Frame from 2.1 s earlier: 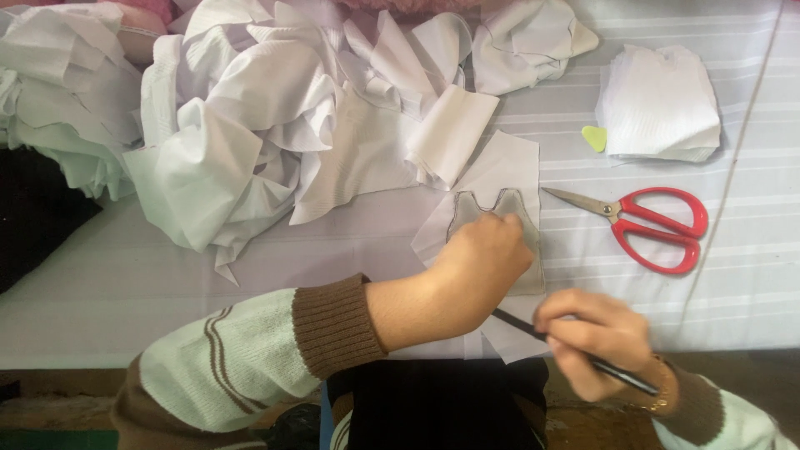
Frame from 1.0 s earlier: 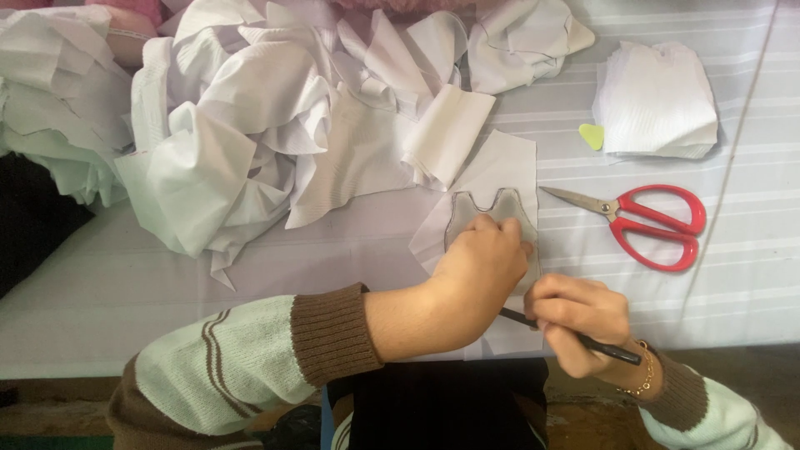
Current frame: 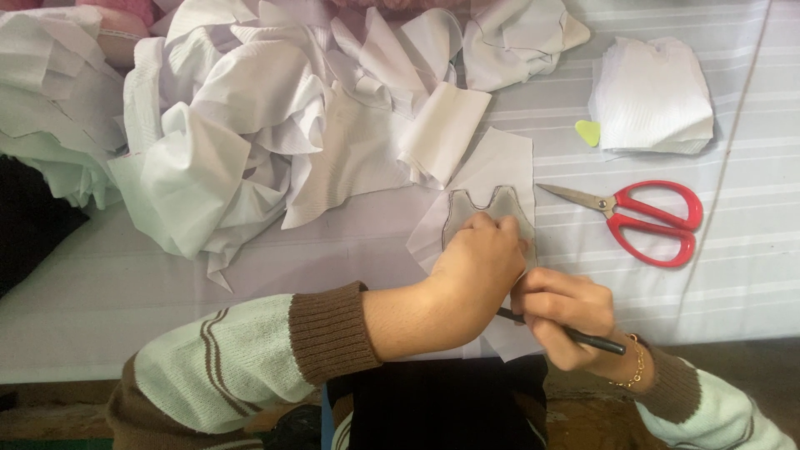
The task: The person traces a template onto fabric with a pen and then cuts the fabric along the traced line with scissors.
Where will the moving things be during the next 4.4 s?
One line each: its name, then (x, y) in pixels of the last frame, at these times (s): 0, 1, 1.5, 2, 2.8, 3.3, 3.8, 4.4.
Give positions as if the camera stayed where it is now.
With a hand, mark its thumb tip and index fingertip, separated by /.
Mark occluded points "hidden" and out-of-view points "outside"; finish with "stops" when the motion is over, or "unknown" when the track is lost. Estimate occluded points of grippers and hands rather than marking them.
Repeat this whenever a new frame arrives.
black pen: (552, 329) (612, 314) (638, 308) (660, 255) (649, 304) (648, 295) (647, 289) (643, 282)
left hand: (483, 273)/(500, 253) (477, 273)/(513, 241) (469, 276)/(513, 240) (488, 278)/(490, 253) (493, 269)/(497, 247) (491, 266)/(495, 242) (502, 257)/(496, 243) (505, 267)/(499, 237)
right hand: (534, 301)/(528, 316) (606, 300)/(590, 312) (625, 288)/(611, 302) (627, 245)/(652, 249) (611, 285)/(613, 296) (611, 277)/(613, 290) (611, 274)/(611, 285) (604, 261)/(608, 274)

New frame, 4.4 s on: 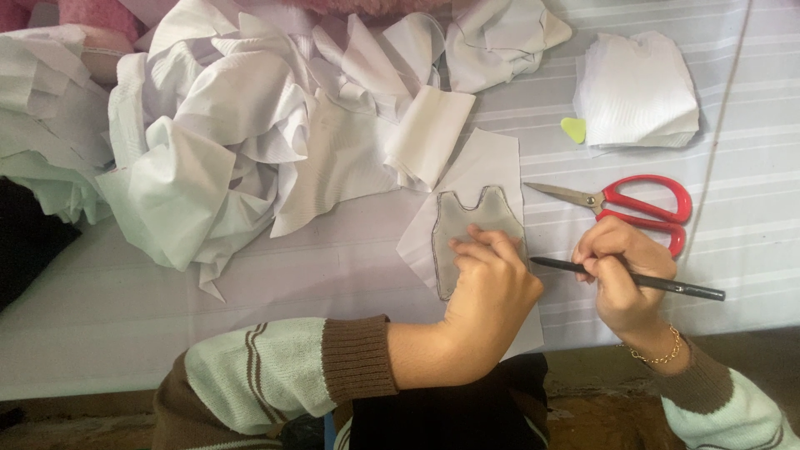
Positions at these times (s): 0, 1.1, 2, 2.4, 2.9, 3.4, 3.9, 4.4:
black pen: (628, 278) (637, 299) (608, 252) (639, 283) (633, 272) (630, 274) (640, 270) (564, 161)
grey vest-shaped template: (479, 240) (479, 240) (479, 240) (479, 240) (479, 240) (479, 240) (479, 240) (570, 157)
left hand: (493, 267)/(486, 237) (491, 261)/(487, 236) (492, 282)/(491, 282) (502, 284)/(518, 246) (500, 278)/(511, 247) (501, 285)/(513, 246) (497, 281)/(505, 256) (510, 170)/(549, 175)
right hand: (590, 258)/(594, 270) (602, 282)/(589, 291) (573, 215)/(583, 221) (588, 272)/(582, 279) (579, 265)/(590, 274) (579, 267)/(589, 278) (591, 266)/(595, 271) (564, 178)/(576, 118)

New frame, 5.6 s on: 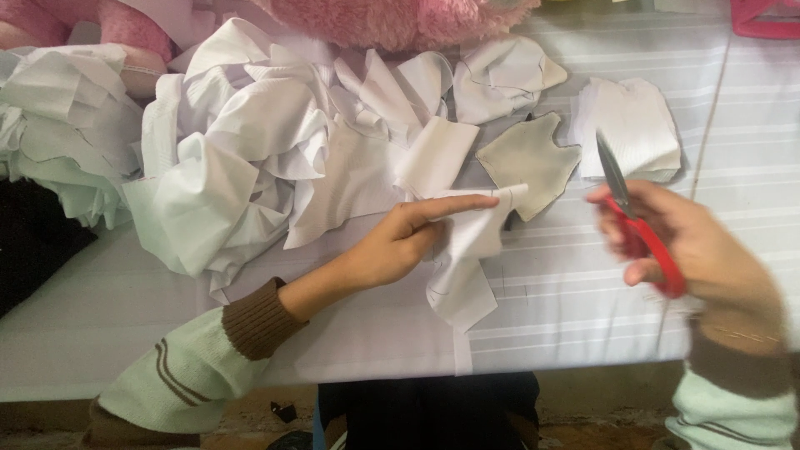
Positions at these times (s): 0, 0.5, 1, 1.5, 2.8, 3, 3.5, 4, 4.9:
white fabric piece with traced outline: (468, 254) (458, 240) (458, 241) (461, 242) (456, 233) (456, 234) (456, 236) (448, 225) (444, 217)
red-handled scissors: (632, 222) (537, 203) (556, 199) (539, 208) (542, 212) (541, 215) (540, 208) (528, 235) (517, 290)
left hand: (429, 233)/(490, 204) (435, 230)/(472, 173) (448, 228)/(471, 229) (463, 238)/(464, 183) (477, 243)/(479, 179) (477, 247)/(479, 179) (476, 243)/(487, 226) (462, 232)/(464, 236) (464, 227)/(448, 158)
right hand: (630, 279)/(593, 203) (486, 240)/(506, 192) (487, 217)/(520, 193) (489, 234)/(509, 205) (485, 229)/(490, 193) (485, 227)/(490, 194) (495, 209)/(481, 188) (511, 225)/(474, 222) (501, 275)/(480, 300)

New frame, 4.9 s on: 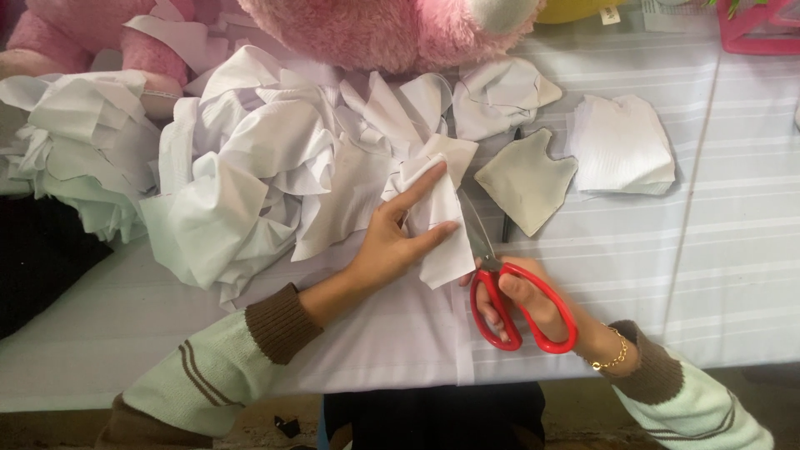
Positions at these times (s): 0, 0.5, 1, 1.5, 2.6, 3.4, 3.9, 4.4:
left hand: (458, 228)/(442, 161) (458, 228)/(437, 159) (459, 227)/(437, 159) (452, 219)/(452, 186) (457, 231)/(448, 169) (459, 229)/(441, 161) (462, 229)/(437, 158) (462, 229)/(435, 156)
right hand: (494, 272)/(475, 298) (484, 272)/(484, 318) (506, 278)/(470, 292) (493, 268)/(468, 276) (510, 272)/(467, 277) (496, 258)/(470, 282) stops

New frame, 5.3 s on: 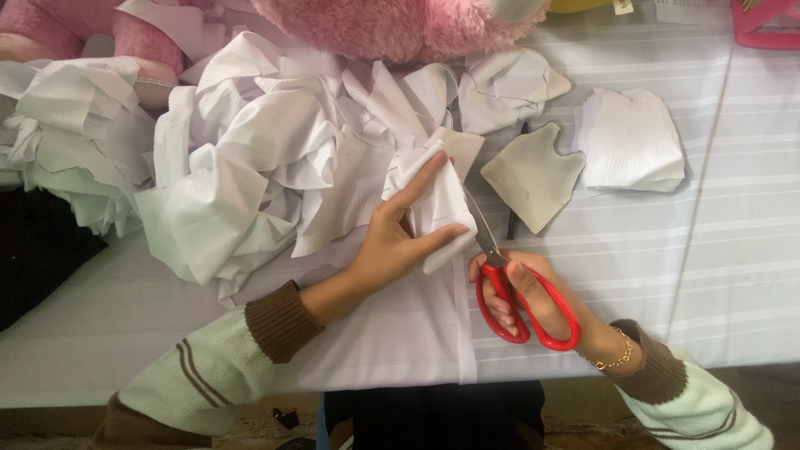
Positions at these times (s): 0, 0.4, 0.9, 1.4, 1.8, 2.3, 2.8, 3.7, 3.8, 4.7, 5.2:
white fabric piece with traced outline: (439, 206) (445, 211) (444, 213) (444, 213) (443, 212) (440, 211) (450, 222) (457, 221) (458, 220) (454, 218) (438, 217)
left hand: (463, 233)/(439, 150) (471, 249)/(447, 156) (471, 247)/(444, 155) (471, 247)/(443, 155) (470, 248)/(441, 154) (466, 243)/(438, 154) (477, 267)/(456, 164) (467, 241)/(459, 169) (467, 241)/(455, 166) (467, 243)/(450, 163) (454, 223)/(450, 171)
right hand: (508, 257)/(470, 279) (509, 246)/(490, 302) (501, 245)/(498, 301) (498, 243)/(499, 300) (493, 241)/(499, 295) (509, 242)/(496, 309) (516, 251)/(500, 311) (516, 244)/(504, 307) (514, 245)/(502, 306) (504, 242)/(506, 305) (522, 240)/(495, 305)

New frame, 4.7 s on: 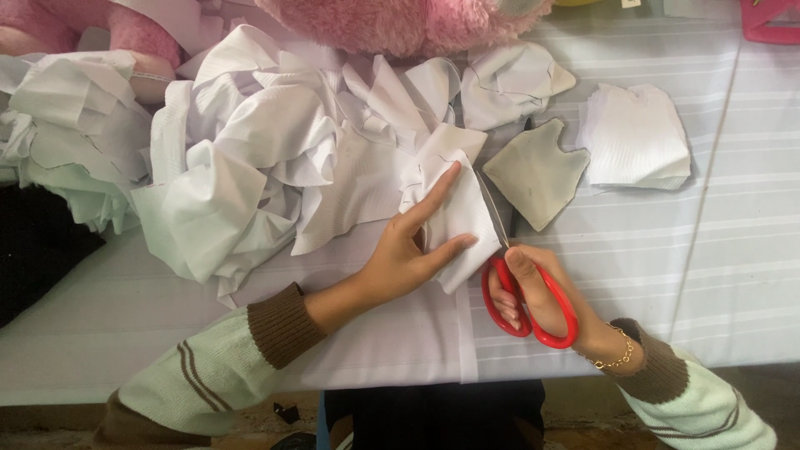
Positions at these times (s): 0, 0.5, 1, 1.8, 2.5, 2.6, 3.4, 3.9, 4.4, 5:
white fabric piece with traced outline: (456, 217) (440, 217) (444, 214) (447, 217) (447, 217) (447, 218) (447, 216) (459, 224) (448, 231) (456, 236)
left hand: (469, 243)/(453, 161) (456, 222)/(453, 170) (460, 236)/(454, 164) (464, 242)/(456, 165) (464, 244)/(453, 163) (464, 243)/(453, 162) (466, 245)/(453, 161) (473, 265)/(463, 172) (451, 224)/(456, 181) (464, 227)/(455, 169)
right hand: (506, 242)/(508, 306) (526, 241)/(498, 306) (517, 255)/(477, 274) (518, 256)/(476, 271) (508, 248)/(483, 279) (508, 245)/(485, 282) (502, 244)/(484, 279) (523, 245)/(498, 299) (518, 257)/(481, 283) (519, 255)/(493, 298)

